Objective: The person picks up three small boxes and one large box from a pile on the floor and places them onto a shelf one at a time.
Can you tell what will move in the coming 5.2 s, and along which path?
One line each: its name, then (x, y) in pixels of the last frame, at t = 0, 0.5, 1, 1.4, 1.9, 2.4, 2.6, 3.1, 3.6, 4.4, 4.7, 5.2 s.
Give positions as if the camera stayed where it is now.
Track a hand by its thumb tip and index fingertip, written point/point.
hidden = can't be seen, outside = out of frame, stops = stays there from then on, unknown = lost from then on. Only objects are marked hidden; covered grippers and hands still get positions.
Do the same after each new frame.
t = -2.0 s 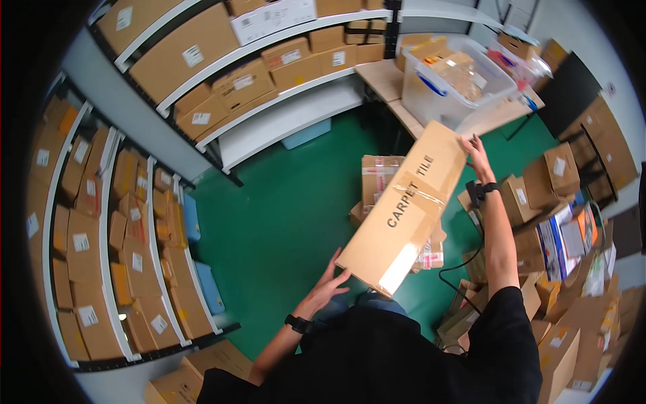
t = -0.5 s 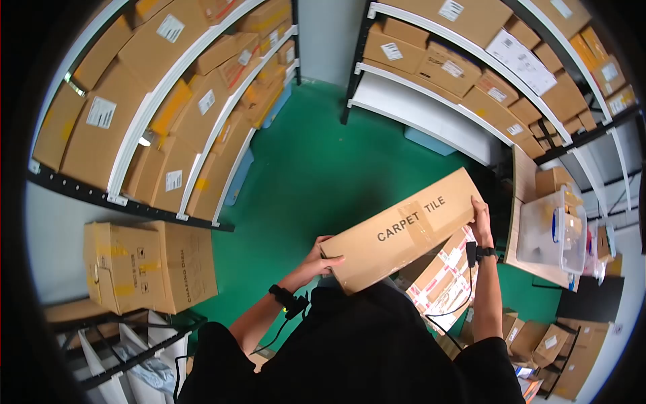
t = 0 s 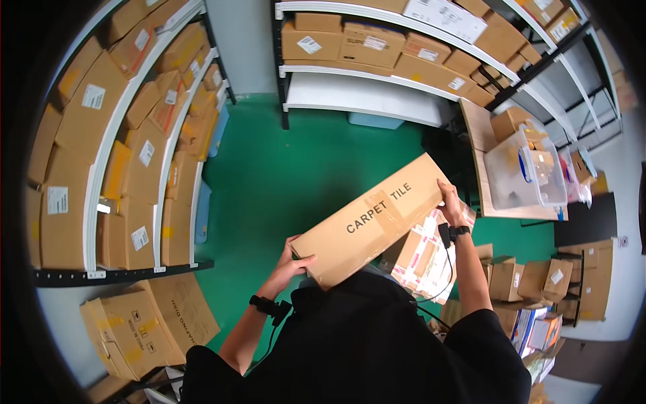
large carpet tile cardboard box: (371, 220) (380, 223) (379, 228) (375, 230) (371, 231) (368, 235) (367, 234) (366, 186) (362, 107) (343, 104) (344, 104) (335, 94)
left hand: (316, 257)/(302, 238) (325, 255)/(311, 237) (325, 254)/(310, 238) (322, 255)/(308, 239) (317, 259)/(303, 242) (312, 261)/(300, 245) (311, 260)/(301, 246) (324, 215)/(308, 200) (350, 137)/(338, 126) (360, 129)/(365, 119) (309, 104)/(299, 100) (303, 105)/(291, 96)
right hand: (440, 181)/(440, 183) (448, 192)/(446, 192) (446, 198)/(440, 197) (445, 198)/(436, 198) (441, 195)/(432, 195) (437, 196)/(428, 197) (434, 197)/(427, 197) (439, 166)/(428, 163) (427, 122)/(417, 119) (376, 116)/(377, 120) (372, 124)/(377, 122) (364, 103)/(370, 107)

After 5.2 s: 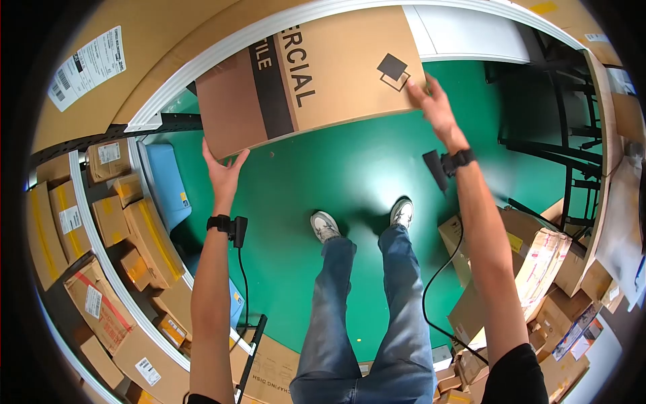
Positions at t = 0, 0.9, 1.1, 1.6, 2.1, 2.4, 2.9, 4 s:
large carpet tile cardboard box: (308, 76) (297, 83) (300, 80) (317, 69) (313, 86) stops
left hand: (245, 150)/(209, 138) (222, 152)/(214, 149) (217, 147)/(211, 146) (231, 151)/(226, 144) (230, 150)/(217, 134) (229, 153)/(213, 138) (221, 155)/(220, 136) (216, 156)/(222, 134)
right hand: (409, 82)/(419, 75) (399, 79)/(408, 74) (398, 75)/(408, 71) (415, 78)/(421, 70) (415, 79)/(420, 71) (413, 81)/(417, 74) (413, 85)/(418, 72) (435, 80)/(414, 63)

